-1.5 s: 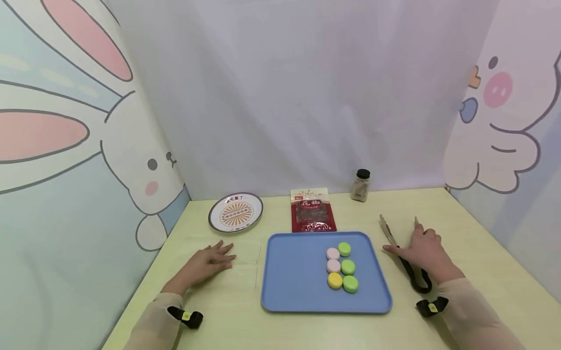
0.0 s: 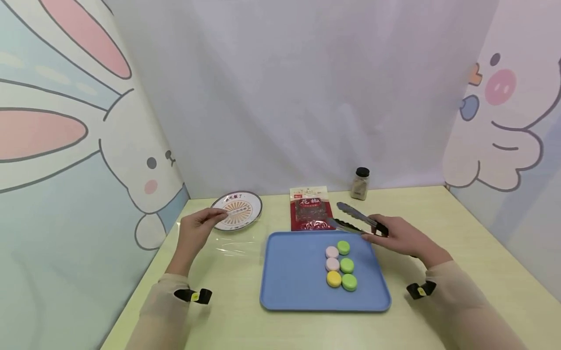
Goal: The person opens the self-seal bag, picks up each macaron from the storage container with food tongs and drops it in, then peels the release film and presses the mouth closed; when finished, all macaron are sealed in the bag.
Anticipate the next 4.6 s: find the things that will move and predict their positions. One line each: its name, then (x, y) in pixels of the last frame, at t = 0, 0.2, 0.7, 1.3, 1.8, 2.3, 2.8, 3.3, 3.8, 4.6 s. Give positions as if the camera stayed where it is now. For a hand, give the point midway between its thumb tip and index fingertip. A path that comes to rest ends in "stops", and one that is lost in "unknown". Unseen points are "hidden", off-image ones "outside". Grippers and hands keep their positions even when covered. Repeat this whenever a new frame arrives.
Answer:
clear self-seal plastic bag: (224, 240) (234, 221) (263, 235) (273, 244) stops
metal food tongs with black handle: (364, 223) (356, 221) (358, 238) (358, 243) (362, 243) (355, 244) (357, 240) (335, 236) (302, 233) (279, 236)
pink macaron: (332, 252) (332, 252) (332, 252) (332, 252) (332, 252) (331, 249) (331, 244) (309, 238) (277, 236) hidden
left hand: (222, 216) (221, 207) (256, 228) (265, 236) stops
right hand: (369, 236) (361, 235) (363, 245) (363, 250) (367, 250) (361, 250) (362, 247) (340, 243) (303, 240) (274, 246)

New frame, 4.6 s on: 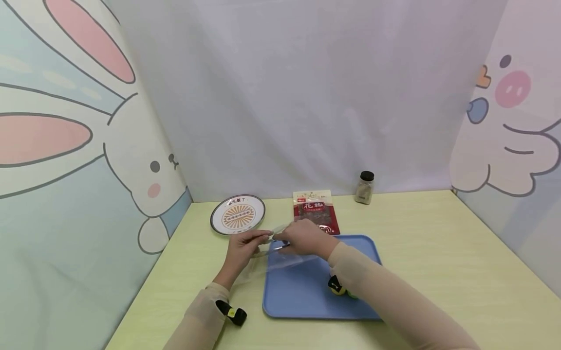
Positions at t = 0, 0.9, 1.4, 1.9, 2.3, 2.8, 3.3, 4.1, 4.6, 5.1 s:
metal food tongs with black handle: (282, 242) (301, 241) (356, 241) (386, 251) (386, 252) (383, 254) (382, 252) (330, 243) (307, 241) (297, 243)
green macaron: (351, 256) (351, 256) (351, 256) (351, 256) (351, 256) (353, 251) (353, 242) (303, 239) (284, 240) (275, 243)
right hand: (277, 252) (303, 244) (362, 247) (394, 259) (393, 261) (394, 269) (391, 266) (337, 254) (317, 252) (306, 253)

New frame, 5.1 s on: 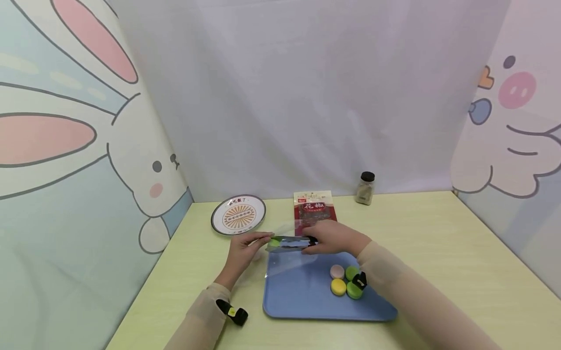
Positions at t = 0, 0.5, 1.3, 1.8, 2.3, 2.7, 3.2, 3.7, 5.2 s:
metal food tongs with black handle: (297, 243) (305, 245) (364, 253) (369, 258) (368, 252) (368, 254) (369, 255) (353, 248) (307, 245)
pink macaron: (337, 272) (337, 272) (337, 272) (337, 272) (338, 256) (339, 252) (339, 251) (321, 244) (296, 258)
right hand: (306, 253) (312, 254) (371, 261) (378, 265) (381, 265) (379, 266) (383, 266) (365, 259) (319, 253)

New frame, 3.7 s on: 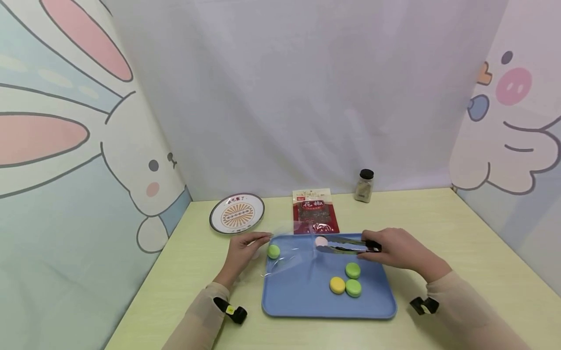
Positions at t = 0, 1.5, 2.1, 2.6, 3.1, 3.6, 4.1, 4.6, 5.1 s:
metal food tongs with black handle: (352, 246) (307, 244) (328, 242) (372, 253) (387, 264) (388, 257) (387, 262) (388, 260) (376, 253)
pink macaron: (321, 242) (296, 257) stops
green macaron: (352, 270) (352, 270) (352, 270) (352, 270) (352, 270) (356, 256) (356, 256) (357, 256) (345, 249)
right hand: (365, 258) (318, 252) (341, 252) (384, 266) (400, 276) (401, 271) (400, 275) (400, 274) (388, 266)

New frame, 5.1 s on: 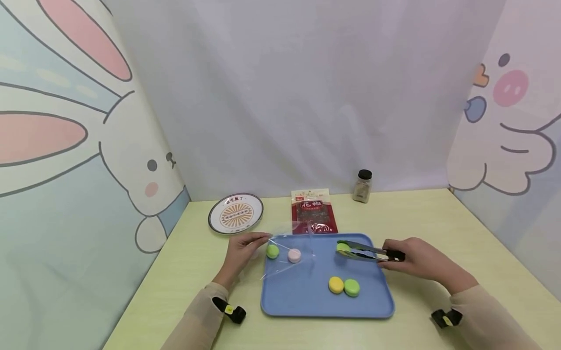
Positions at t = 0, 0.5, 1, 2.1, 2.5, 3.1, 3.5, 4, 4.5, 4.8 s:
metal food tongs with black handle: (374, 254) (333, 239) (305, 244) (329, 243) (359, 256) (365, 272) (366, 278) (366, 275) (364, 274) (363, 263)
green macaron: (343, 249) (306, 237) (282, 248) (282, 261) stops
yellow macaron: (336, 285) (336, 285) (336, 285) (336, 285) (336, 285) (336, 285) (336, 285) (335, 274) (336, 274) (333, 263)
right hand: (386, 266) (343, 249) (317, 252) (340, 252) (371, 265) (379, 282) (380, 288) (384, 286) (382, 282) (382, 275)

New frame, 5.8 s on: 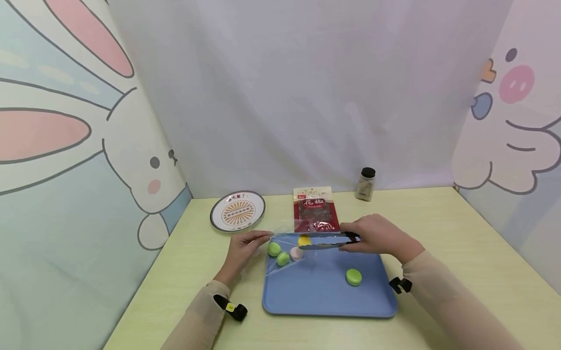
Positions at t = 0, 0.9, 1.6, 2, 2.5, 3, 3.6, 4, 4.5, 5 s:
metal food tongs with black handle: (333, 240) (306, 238) (343, 239) (377, 255) (385, 272) (387, 271) (385, 270) (378, 260) (350, 245) (315, 239)
yellow macaron: (304, 241) (287, 244) (287, 247) stops
green macaron: (354, 277) (354, 277) (354, 277) (354, 277) (354, 277) (354, 277) (350, 265) (343, 254) (319, 240) (289, 238)
right hand: (347, 248) (317, 245) (355, 250) (388, 267) (398, 284) (402, 286) (400, 284) (391, 275) (363, 256) (327, 248)

